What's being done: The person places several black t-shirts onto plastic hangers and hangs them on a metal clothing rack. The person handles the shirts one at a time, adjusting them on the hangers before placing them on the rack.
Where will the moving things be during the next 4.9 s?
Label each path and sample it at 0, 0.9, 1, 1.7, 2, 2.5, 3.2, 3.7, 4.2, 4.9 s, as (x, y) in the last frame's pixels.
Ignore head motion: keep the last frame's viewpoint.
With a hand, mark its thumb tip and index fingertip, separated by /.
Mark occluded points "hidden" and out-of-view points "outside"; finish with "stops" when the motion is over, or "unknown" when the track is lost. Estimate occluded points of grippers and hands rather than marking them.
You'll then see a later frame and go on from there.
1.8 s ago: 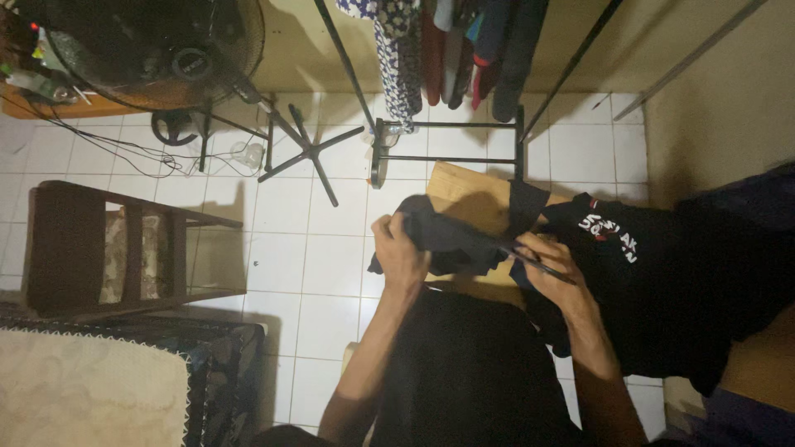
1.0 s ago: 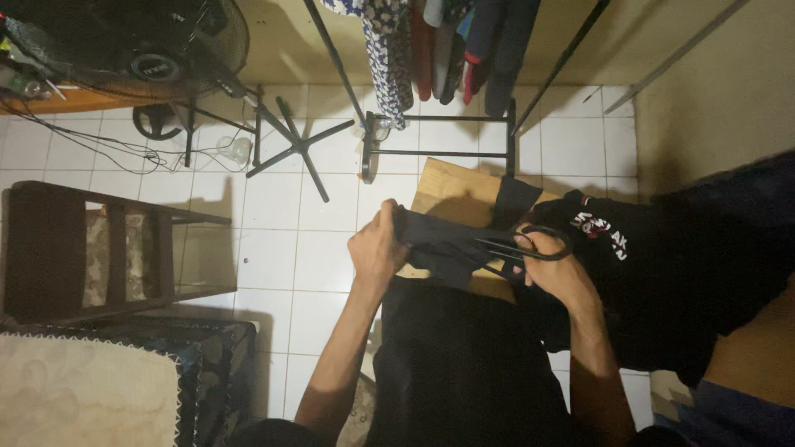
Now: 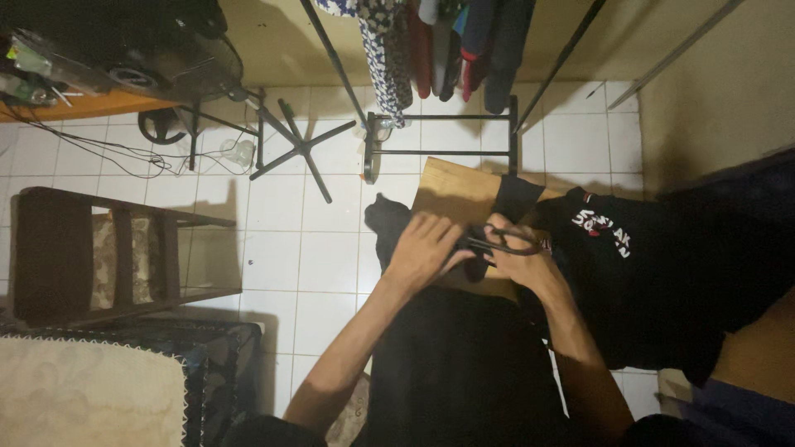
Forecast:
plain black t-shirt: (404, 233) (425, 241) (430, 242) (456, 237) (455, 237) (404, 231) (433, 217) (437, 219) (454, 199) (464, 190)
black plastic hanger: (487, 246) (482, 210) (480, 213) (419, 212) (419, 218) (351, 205) (390, 201) (404, 188) (450, 158) (460, 138)
left hand: (466, 252)/(458, 226) (445, 205)/(427, 196) (445, 215)/(430, 205) (370, 212)/(365, 206) (360, 209)/(362, 210) (332, 215)/(329, 211) (369, 210)/(361, 203) (377, 200)/(370, 187) (392, 211)/(371, 162) (407, 157)/(395, 145)
right hand: (486, 229)/(490, 231) (456, 213)/(457, 207) (449, 214)/(449, 208) (538, 229)/(528, 216) (545, 229)/(534, 215) (637, 190)/(634, 188) (505, 178)/(498, 178) (478, 208)/(479, 188) (522, 181)/(525, 170) (520, 166)/(530, 145)

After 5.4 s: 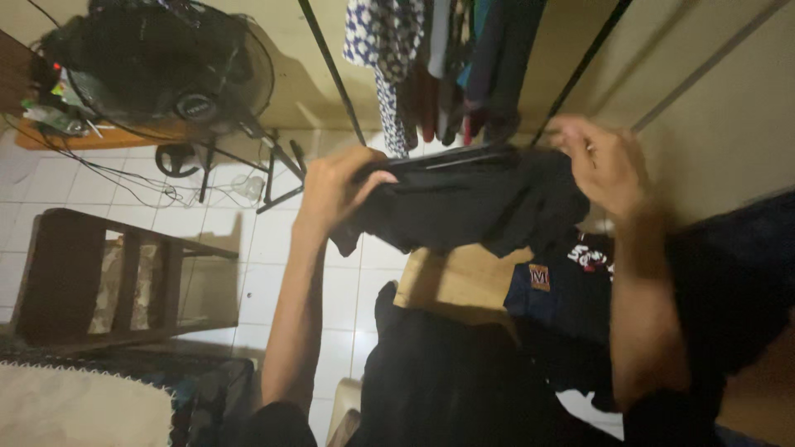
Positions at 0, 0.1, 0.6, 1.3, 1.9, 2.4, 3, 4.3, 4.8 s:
plain black t-shirt: (460, 205) (458, 199) (443, 190) (445, 208) (443, 192) (422, 201) (465, 191) (488, 133) (422, 218)
black plastic hanger: (460, 154) (452, 148) (450, 127) (467, 110) (421, 84) (402, 108) (499, 78) (523, 70) (400, 180)
left hand: (392, 178)/(379, 157) (391, 172)/(378, 153) (397, 146)/(379, 136) (377, 139)/(366, 124) (332, 128)/(317, 114) (312, 140)/(298, 128) (346, 191)/(338, 170) (352, 233)/(336, 227) (352, 50)/(331, 5)
right hand: (564, 128)/(554, 121) (568, 122)/(575, 102) (529, 151)/(530, 139) (548, 135)/(550, 127) (561, 158)/(572, 124) (590, 140)/(575, 95) (577, 124)/(585, 118) (582, 125)/(602, 122) (467, 220)/(467, 208)

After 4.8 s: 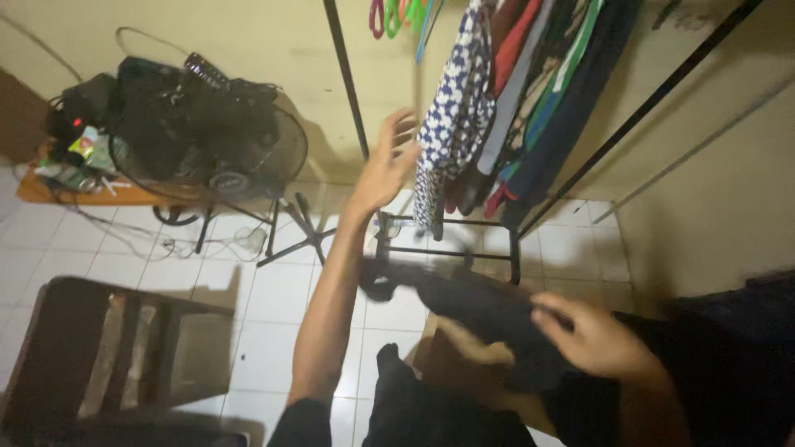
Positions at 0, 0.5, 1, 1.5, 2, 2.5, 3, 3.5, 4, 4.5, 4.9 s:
plain black t-shirt: (484, 310) (417, 299) (426, 307) (412, 266) (386, 211) (376, 170) (385, 182) (396, 160) (387, 65) (398, 66) (405, 46)
black plastic hanger: (462, 271) (426, 270) (417, 276) (442, 248) (442, 138) (438, 77) (460, 89) (457, 56) hidden hidden hidden
blue and white floral shirt: (457, 93) (375, 28) (417, 20) (453, 60) outside stops
left hand: (429, 153)/(408, 109) (349, 93)/(350, 68) (444, 130)/(410, 59) (492, 94)/(488, 42) (407, 158)/(402, 128) (412, 152)/(422, 121) (455, 47)/(492, 3) (425, 46)/(442, 13) (393, 12)/outside (409, 24)/outside (468, 88)/(417, 11)
right hand: (535, 319)/(530, 303) (499, 323)/(503, 316) (475, 336)/(477, 335) (464, 342)/(476, 334) (426, 251)/(422, 234) (415, 185)/(418, 181) (438, 214)/(449, 197) (453, 163)/(454, 158) outside/(465, 24) outside (464, 29)/outside

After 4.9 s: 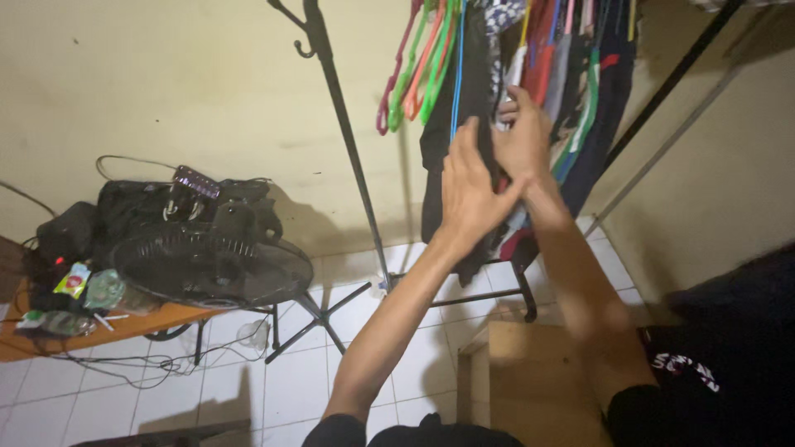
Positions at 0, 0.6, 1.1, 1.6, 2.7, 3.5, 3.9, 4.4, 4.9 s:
plain black t-shirt: (453, 149) (485, 124) (516, 114) (533, 93) (561, 78) (539, 131) (539, 131) (539, 131) (523, 131)
blue and white floral shirt: (503, 19) (528, 133) (517, 135) (522, 130) (519, 121) (514, 154) (529, 148) (516, 146) (515, 135)
left hand: (527, 179)/(467, 121) (487, 170)/(469, 125) (528, 153)/(475, 104) (562, 120)/(523, 69) (560, 139)/(517, 91) (499, 218)/(497, 208) (533, 242)/(522, 220) (515, 203)/(498, 189) (490, 208)/(458, 196)
right hand: (488, 118)/(509, 87) (559, 98)/(561, 94) (593, 99)/(642, 63) (585, 110)/(614, 69) (639, 103)/(674, 55) (559, 175)/(571, 169) (533, 205)/(550, 189) (552, 197)/(550, 203) (531, 213)/(543, 203)

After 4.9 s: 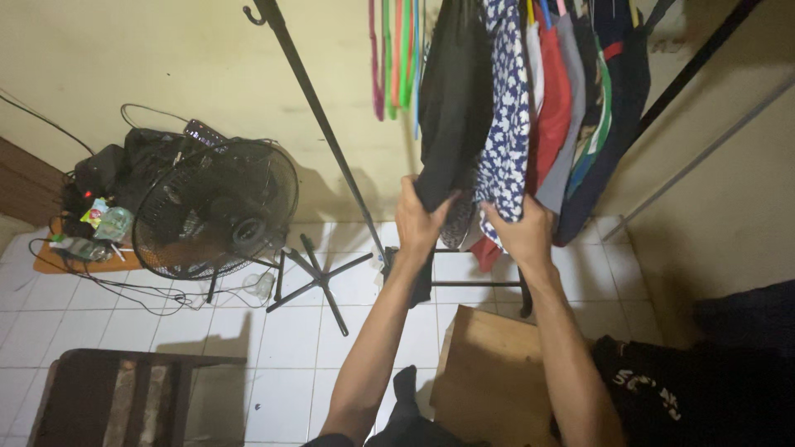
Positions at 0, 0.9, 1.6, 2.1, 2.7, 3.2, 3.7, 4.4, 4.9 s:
plain black t-shirt: (453, 118) (486, 262) stops
blue wire hanger: (417, 68) (417, 68) (438, 31) (566, 123) (503, 355) (461, 375) (487, 383) (497, 328) (489, 374)
black t-shirt with white and red print: (652, 397) (652, 397) (652, 397) (652, 397) (652, 397) outside outside (554, 422) (538, 427)
blue and white floral shirt: (506, 124) (481, 172) stops
left hand: (449, 196)/(418, 180) (500, 278)/(484, 237) (488, 373)/(481, 355) (486, 355)/(482, 345) (503, 398)/(502, 388) (450, 380)/(441, 398) (480, 388)/(471, 391) (497, 377)/(475, 365) (502, 412)/(469, 383)
right hand: (489, 206)/(505, 198) (446, 188)/(442, 177) (465, 82)/(454, 76) (607, 228)/(591, 215) (594, 404)/(579, 397) (623, 388)/(638, 376) (610, 391)/(605, 385) (595, 371)/(590, 364) (574, 413)/(574, 411)

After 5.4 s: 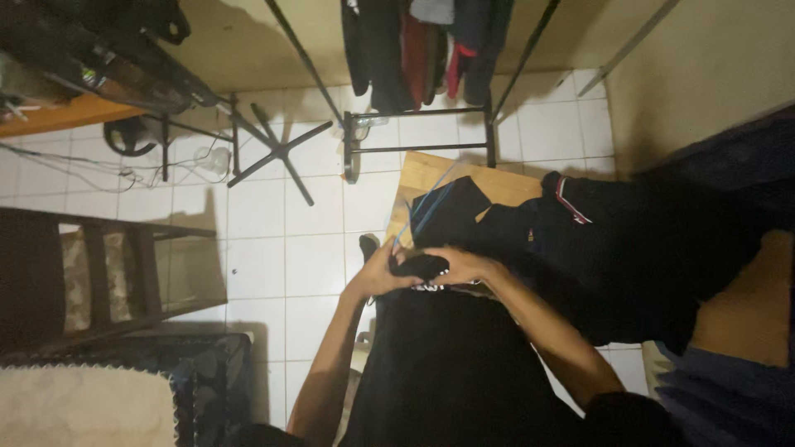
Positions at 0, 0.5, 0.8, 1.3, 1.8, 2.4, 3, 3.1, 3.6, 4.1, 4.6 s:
blue wire hanger: (422, 211) (415, 208) (464, 225) (411, 213) (411, 213) (411, 213) (411, 213) (411, 213) (411, 213) hidden hidden
black t-shirt with white and red print: (432, 255) (529, 246) (607, 280) (492, 207) (320, 118) (387, 162) (356, 89) (384, 147) (346, 47) (417, 274) (374, 155)
left hand: (418, 284)/(397, 235) (423, 213)/(424, 209) (461, 246)/(460, 240) (412, 172)/(441, 168) (244, 97)/(238, 78) (323, 157)/(313, 156) (263, 116)/(260, 102) (297, 199)/(311, 188) outside (313, 266)/(353, 218) (373, 127)/(375, 127)
right hand: (434, 286)/(427, 253) (568, 259)/(562, 228) (645, 287)/(651, 254) (508, 180)/(512, 148) (405, 116)/(402, 75) (464, 175)/(450, 154) (498, 62)/(501, 35) (459, 180)/(438, 153) outside (503, 187)/(491, 178) (377, 177)/(394, 123)

